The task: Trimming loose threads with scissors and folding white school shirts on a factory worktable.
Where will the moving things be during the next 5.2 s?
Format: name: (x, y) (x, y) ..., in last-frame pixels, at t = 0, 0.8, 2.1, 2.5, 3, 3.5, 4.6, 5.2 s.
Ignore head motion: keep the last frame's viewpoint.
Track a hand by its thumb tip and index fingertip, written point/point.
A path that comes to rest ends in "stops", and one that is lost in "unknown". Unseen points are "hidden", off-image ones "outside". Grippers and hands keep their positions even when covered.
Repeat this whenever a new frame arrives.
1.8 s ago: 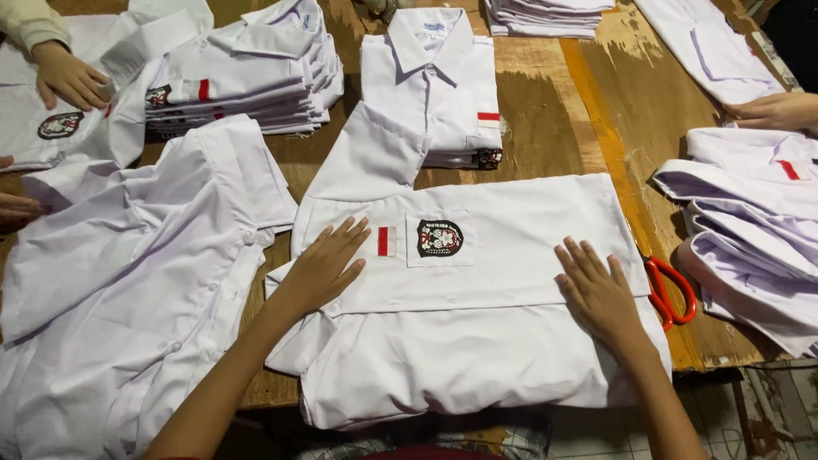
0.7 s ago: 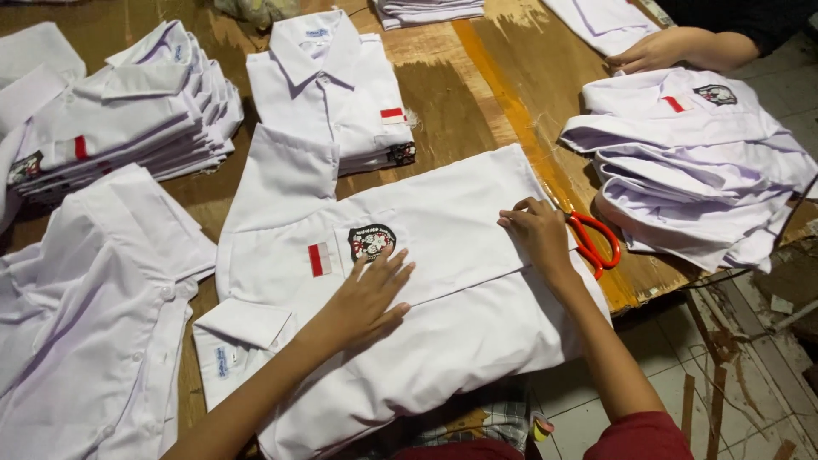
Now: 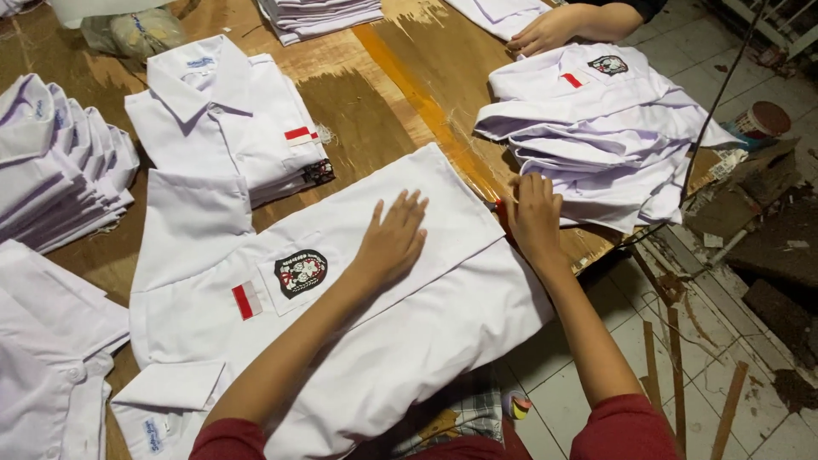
white school shirt with crest and flag patch: (335, 313) (340, 306) (335, 316) (335, 314) (338, 316) (353, 316) (349, 305) (347, 305)
left hand: (424, 231)/(428, 201) (408, 140)/(407, 130) (462, 226)/(474, 202) (485, 258)/(466, 248) (437, 262)/(435, 254) (226, 317)/(216, 286) (257, 360)/(247, 359) (253, 354)/(247, 351)
right hand: (503, 199)/(512, 189) (441, 185)/(454, 189) (518, 293)/(524, 266) (529, 293)/(544, 283) (493, 232)/(505, 229) (477, 215)/(493, 215) (283, 351)/(281, 344) (277, 343)/(277, 338)

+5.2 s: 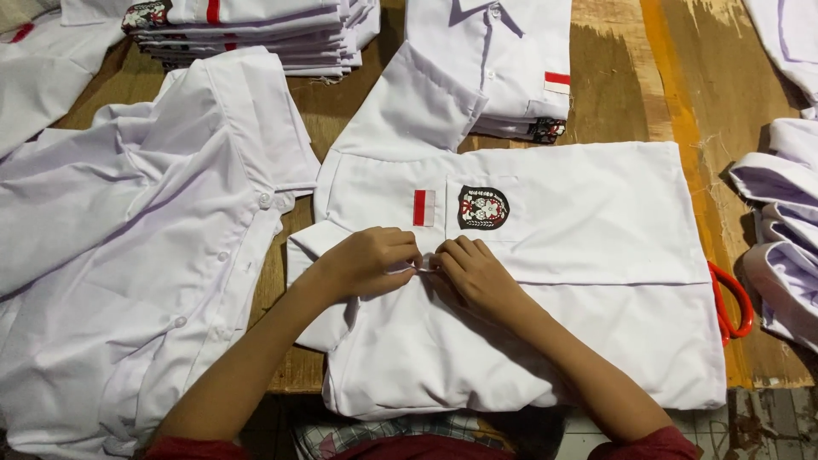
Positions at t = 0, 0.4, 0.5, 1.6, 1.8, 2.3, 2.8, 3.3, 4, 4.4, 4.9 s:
left hand: (415, 272)/(412, 265) (413, 271)/(411, 269) (413, 270)/(411, 269) (419, 275)/(413, 271) (419, 273)/(407, 275) (422, 274)/(403, 279) (421, 277)/(419, 261) (419, 275)/(414, 273) (409, 252)/(428, 220) (401, 242)/(420, 208) (364, 134)/(328, 130)
right hand: (435, 273)/(439, 269) (434, 279)/(435, 276) (438, 274)/(434, 270) (432, 275)/(430, 268) (438, 275)/(432, 274) (435, 274)/(431, 274) (434, 273)/(431, 271) (431, 276)/(436, 279) (533, 284)/(520, 265) (618, 275)/(605, 239) (572, 155)/(583, 142)

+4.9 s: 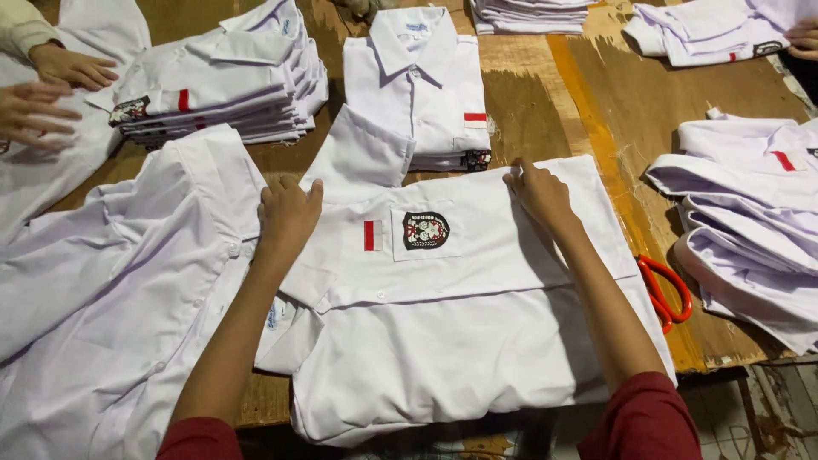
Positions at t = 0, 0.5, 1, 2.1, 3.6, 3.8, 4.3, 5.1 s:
white school shirt with crest and flag patch: (458, 287) (453, 262) (448, 266) (439, 264) (443, 263) stops
left hand: (319, 182)/(290, 183) (292, 121)/(283, 117) (421, 251)/(424, 230) (421, 266)/(418, 260) (422, 268)/(418, 265) stops
right hand: (505, 177)/(515, 166) (533, 137)/(546, 133) (427, 241)/(417, 212) (433, 269)/(433, 262) (430, 271)/(437, 263) (428, 270)/(436, 263) (428, 271)/(433, 262) (438, 269)/(442, 266)

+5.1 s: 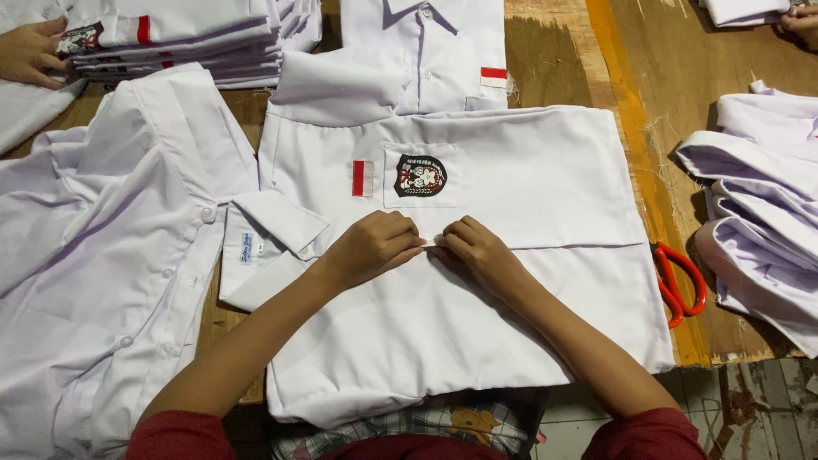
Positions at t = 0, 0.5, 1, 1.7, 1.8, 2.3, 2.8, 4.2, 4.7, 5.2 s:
left hand: (422, 247)/(413, 246) (421, 245)/(408, 250) (421, 245)/(408, 249) (420, 243)/(407, 251) (420, 244)/(406, 253) (423, 247)/(415, 244) (424, 246)/(420, 244) (422, 242)/(422, 236) (388, 231)/(384, 190) (377, 231)/(368, 187)
right hand: (439, 248)/(444, 245) (437, 244)/(446, 248) (441, 247)/(447, 249) (442, 248)/(447, 248) (443, 247)/(448, 248) (437, 239)/(443, 246) (436, 246)/(444, 251) (436, 240)/(437, 239) (459, 231)/(451, 200) (535, 213)/(523, 185)

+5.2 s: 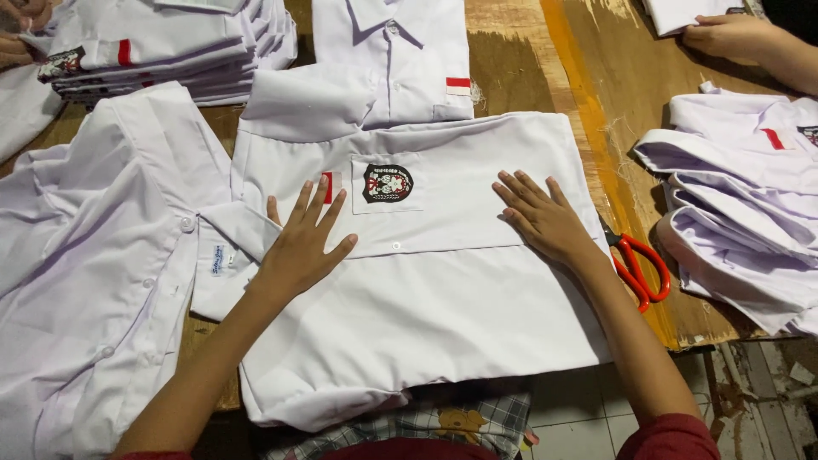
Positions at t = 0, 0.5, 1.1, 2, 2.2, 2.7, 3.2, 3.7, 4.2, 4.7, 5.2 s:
left hand: (354, 235)/(344, 193) (448, 251)/(436, 240) (453, 243)/(448, 234) (450, 242)/(444, 235) (451, 242)/(446, 235) (454, 242)/(448, 233) (455, 245)/(451, 243) (454, 244)/(449, 242) (455, 245)/(449, 240) (457, 240)/(450, 233) (455, 239)/(453, 234)
right hand: (504, 212)/(492, 186) (464, 248)/(465, 239) (466, 243)/(467, 237) (466, 245)/(469, 238) (459, 250)/(465, 240) (460, 247)/(467, 237) (466, 249)/(465, 240) (463, 250)/(462, 238) (466, 243)/(463, 235) stops

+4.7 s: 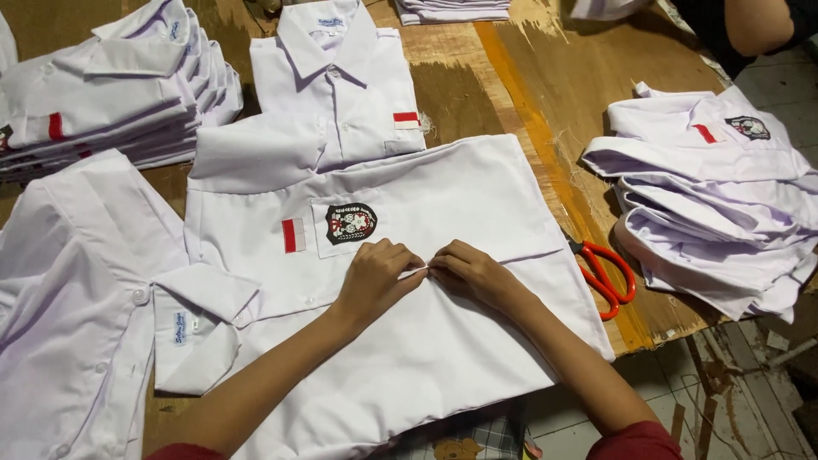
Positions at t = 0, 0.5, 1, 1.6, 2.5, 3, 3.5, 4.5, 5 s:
left hand: (424, 272)/(417, 265) (422, 271)/(420, 266) (424, 267)/(417, 264) (423, 270)/(417, 275) (426, 269)/(421, 264) (423, 274)/(419, 275) (417, 276)/(413, 233) stops
right hand: (435, 272)/(431, 266) (432, 273)/(434, 265) (438, 270)/(441, 267) (440, 266)/(443, 271) (436, 270)/(433, 267) (489, 266)/(474, 255) (527, 261)/(503, 244) (559, 247)/(576, 239) (564, 250)/(574, 243)

